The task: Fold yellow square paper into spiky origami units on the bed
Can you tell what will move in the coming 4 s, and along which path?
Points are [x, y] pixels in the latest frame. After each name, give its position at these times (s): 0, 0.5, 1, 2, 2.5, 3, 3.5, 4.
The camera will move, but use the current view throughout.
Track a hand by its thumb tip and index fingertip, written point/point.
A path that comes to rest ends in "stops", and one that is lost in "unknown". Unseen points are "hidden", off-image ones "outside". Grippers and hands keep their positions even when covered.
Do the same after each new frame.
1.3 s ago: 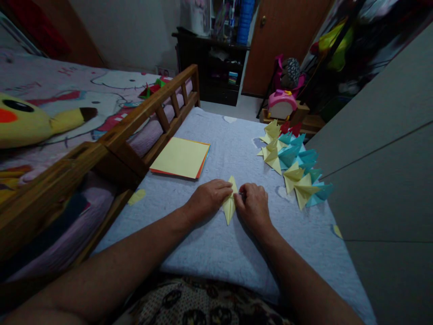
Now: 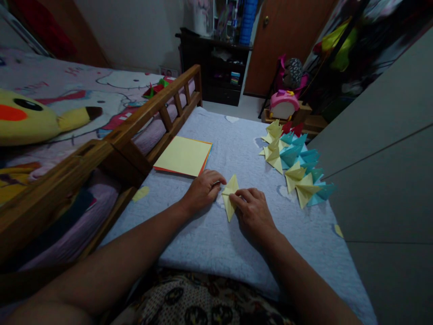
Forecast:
left hand: [218, 185]/[226, 186] [227, 191]/[227, 192] [227, 191]/[226, 191] [226, 190]/[225, 191] [226, 190]/[226, 191] [222, 186]/[229, 185] [232, 192]/[231, 183] [238, 190]/[236, 176]
right hand: [235, 204]/[228, 199] [236, 203]/[227, 198] [235, 205]/[226, 198] [248, 203]/[237, 202] [236, 206]/[228, 198] [241, 206]/[229, 199] [237, 195]/[238, 191] [237, 197]/[238, 194]

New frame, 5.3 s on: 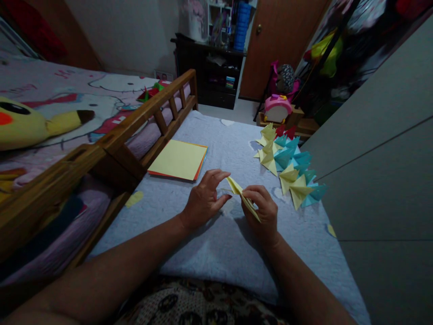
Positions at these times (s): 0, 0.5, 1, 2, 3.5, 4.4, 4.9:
yellow folded origami paper: [242, 196] [232, 195] [227, 196] [225, 188] stops
left hand: [227, 195]/[230, 176] [227, 197]/[233, 196] [223, 199]/[222, 202] [219, 190]/[216, 195] [223, 195]/[228, 193] stops
right hand: [245, 198]/[240, 198] [240, 201]/[230, 198] [235, 203]/[226, 196] [234, 191]/[231, 195] [234, 190]/[233, 192] [234, 191]/[233, 188] [231, 191]/[232, 187]

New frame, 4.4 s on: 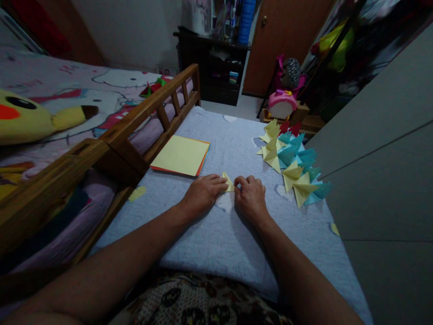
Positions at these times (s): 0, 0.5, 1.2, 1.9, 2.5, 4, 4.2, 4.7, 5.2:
left hand: [224, 191]/[229, 189] [224, 189]/[228, 188] [220, 195]/[223, 194] [212, 201]/[222, 193] [220, 193]/[230, 186] [215, 186]/[223, 172] [215, 181]/[222, 171] [223, 186]/[226, 176] [224, 189]/[225, 193]
right hand: [236, 187]/[235, 185] [233, 187]/[234, 183] [228, 196]/[224, 198] [227, 198]/[223, 200] [231, 202]/[224, 195] [242, 190]/[235, 178] [240, 191]/[233, 181] [241, 193]/[235, 188] [235, 199]/[236, 200]

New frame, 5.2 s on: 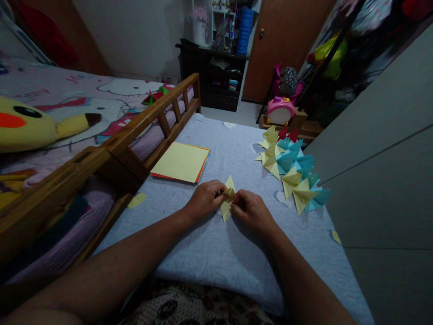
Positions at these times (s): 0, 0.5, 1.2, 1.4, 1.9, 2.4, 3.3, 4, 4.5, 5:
left hand: [223, 196]/[224, 200] [230, 193]/[233, 196] [230, 194]/[234, 197] [230, 194]/[234, 197] [228, 194]/[231, 196] [230, 196]/[232, 200] stops
right hand: [234, 206]/[235, 207] [237, 195]/[237, 194] [236, 195]/[234, 196] [236, 195]/[235, 197] [237, 196]/[234, 198] [235, 194]/[233, 198] [235, 195]/[237, 200] stops

